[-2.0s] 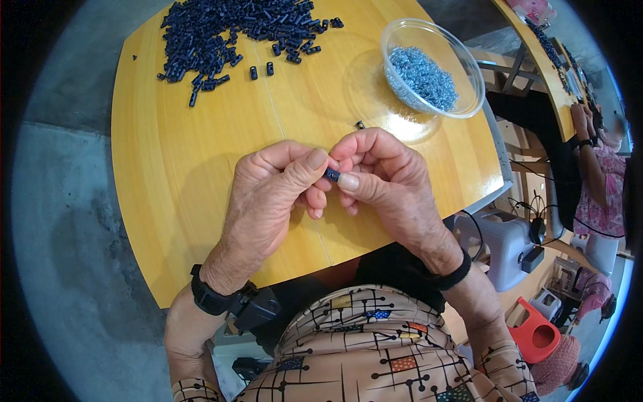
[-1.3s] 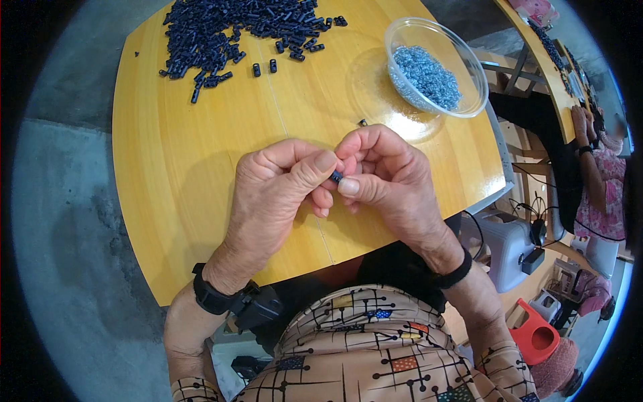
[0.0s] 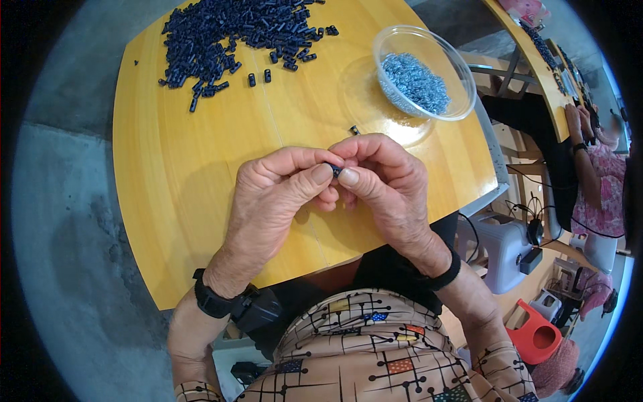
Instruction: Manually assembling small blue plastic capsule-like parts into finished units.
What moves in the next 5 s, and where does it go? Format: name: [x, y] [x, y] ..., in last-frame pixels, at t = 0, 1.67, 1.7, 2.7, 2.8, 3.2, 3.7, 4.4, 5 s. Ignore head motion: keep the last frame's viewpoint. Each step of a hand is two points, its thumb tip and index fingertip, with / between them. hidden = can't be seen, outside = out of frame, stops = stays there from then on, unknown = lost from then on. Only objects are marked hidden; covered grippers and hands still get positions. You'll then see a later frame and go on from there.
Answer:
dark blue plastic barrel shell: [335, 170] [305, 136] [302, 135] [315, 149] [316, 150] [318, 153] [318, 156] [311, 152] [310, 152]
dark blue plastic plunger: [355, 130] [355, 130] [355, 130] [337, 152] [335, 153] [336, 157] [336, 159] [329, 154] [328, 153]
left hand: [324, 171]/[336, 162] [291, 137]/[303, 131] [288, 137]/[301, 130] [304, 147]/[316, 139] [305, 147]/[317, 140] [311, 152]/[319, 143] [315, 161]/[318, 148] [308, 156]/[309, 145] [306, 156]/[307, 145]
right hand: [341, 174]/[334, 153] [343, 157]/[340, 144] [345, 154]/[342, 142] [346, 155]/[343, 150] [346, 155]/[342, 154] [347, 157]/[342, 158] [347, 158]/[342, 158] [340, 153]/[335, 152] [341, 150]/[333, 150]

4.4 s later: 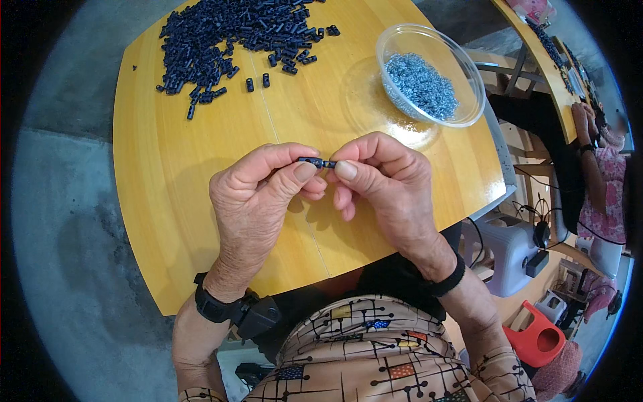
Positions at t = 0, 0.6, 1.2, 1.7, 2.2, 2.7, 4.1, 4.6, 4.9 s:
dark blue plastic barrel shell: [311, 162] [310, 162] [311, 165] [314, 170] [321, 186] [324, 188] [321, 182] [326, 189] [327, 189]
dark blue plastic plunger: [330, 164] [329, 163] [327, 165] [331, 170] [333, 185] [336, 186] [335, 180] [339, 187] [337, 187]
left hand: [308, 165]/[310, 154] [306, 166]/[307, 153] [309, 169]/[309, 156] [314, 173]/[312, 160] [322, 194]/[314, 179] [325, 197]/[315, 184] [322, 191]/[314, 177] [326, 196]/[317, 184] [326, 196]/[319, 184]
right hand: [341, 163]/[336, 161] [342, 160]/[335, 159] [340, 159]/[331, 162] [344, 166]/[336, 168] [342, 180]/[337, 178] [342, 178]/[338, 180] [346, 178]/[340, 174] [345, 182]/[341, 179] [342, 184]/[340, 182]

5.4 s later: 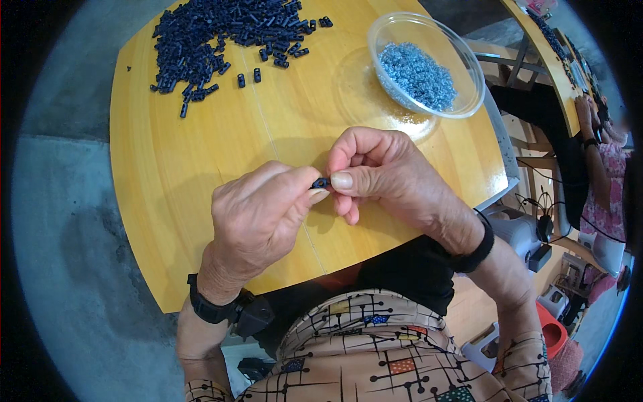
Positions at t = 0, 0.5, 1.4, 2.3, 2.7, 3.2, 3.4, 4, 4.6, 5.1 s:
dark blue plastic barrel shell: [320, 183] [309, 171] hidden hidden hidden hidden hidden hidden hidden hidden
left hand: [319, 191]/[310, 177] [303, 180]/[300, 172] [306, 191]/[294, 195] [304, 188]/[300, 186] [304, 186]/[296, 184] [305, 188]/[300, 187] [303, 187]/[304, 180] [298, 186]/[296, 182] [303, 183]/[303, 174] [301, 185]/[305, 180]
right hand: [334, 176]/[332, 176] [322, 173]/[314, 176] [320, 187]/[327, 186] [317, 182]/[321, 184] [316, 181]/[321, 179] [311, 186]/[322, 182] [312, 188]/[323, 182] [306, 190]/[318, 182] [310, 185]/[323, 184] [312, 187]/[327, 183]

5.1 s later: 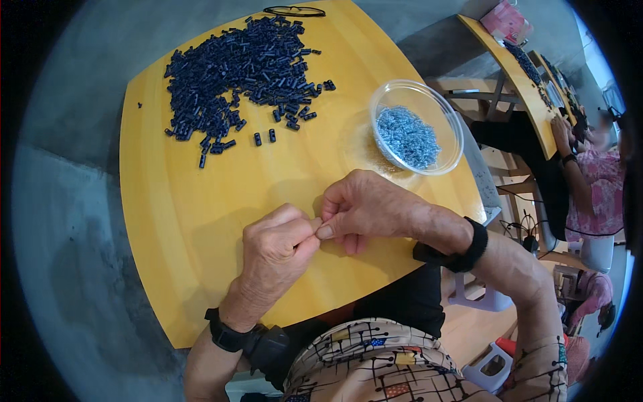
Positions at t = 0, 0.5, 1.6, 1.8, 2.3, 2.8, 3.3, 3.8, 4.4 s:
dark blue plastic barrel shell: hidden hidden hidden hidden hidden hidden [319, 229] [326, 251] [475, 217]
left hand: [310, 234]/[314, 230] [315, 235]/[318, 233] [321, 231]/[317, 225] [322, 226]/[318, 223] [316, 228]/[308, 233] [317, 219]/[313, 220] [305, 222]/[316, 223] [325, 249]/[335, 236] [309, 214]/[313, 216]
right hand: [321, 236]/[332, 232] [324, 237]/[344, 237] [321, 232]/[338, 237] [322, 229]/[339, 236] [325, 230]/[340, 235] [324, 224]/[341, 229] [318, 259]/[311, 212] [318, 268]/[319, 240] [463, 230]/[465, 199]

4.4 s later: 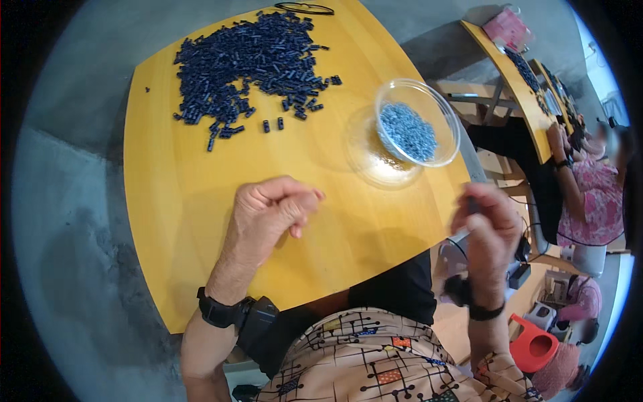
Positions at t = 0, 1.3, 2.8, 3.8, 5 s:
dark blue plastic barrel shell: [266, 126] [286, 156] [306, 173] [321, 191] [325, 195]
small metal spring: hidden hidden [428, 114] [343, 195] [338, 195]
left hand: [315, 196]/[317, 199] [280, 159]/[282, 153] [304, 177]/[306, 168] [316, 198]/[317, 184] [323, 204]/[322, 187]
right hand: [461, 218]/[464, 189] [390, 126]/[387, 120] [435, 109]/[426, 109] [351, 191]/[336, 190] [349, 190]/[337, 186]

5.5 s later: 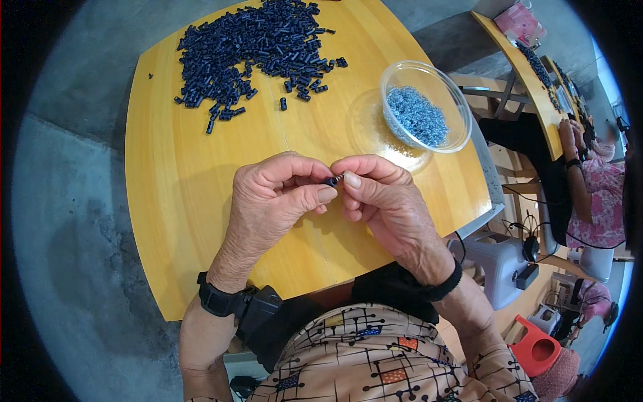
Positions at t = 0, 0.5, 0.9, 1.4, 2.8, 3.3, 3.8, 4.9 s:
dark blue plastic barrel shell: [330, 181] [333, 184] [332, 186] [331, 183] [326, 181] [305, 165] [305, 162] [302, 158]
small metal spring: [340, 178] [340, 182] [341, 183] [339, 182] hidden [309, 163] [310, 159] [306, 155]
left hand: [330, 191]/[327, 175] [332, 194]/[325, 181] [332, 195]/[322, 181] [326, 189]/[322, 179] [322, 186]/[319, 178] [303, 172]/[295, 160] [302, 169]/[293, 157] [306, 165]/[290, 153]
right hand: [349, 176]/[336, 169] [346, 183]/[338, 174] [345, 184]/[337, 174] [349, 181]/[338, 174] [334, 173]/[332, 172] [326, 140]/[320, 149] [286, 98]/[276, 90] [272, 52]/[262, 52]

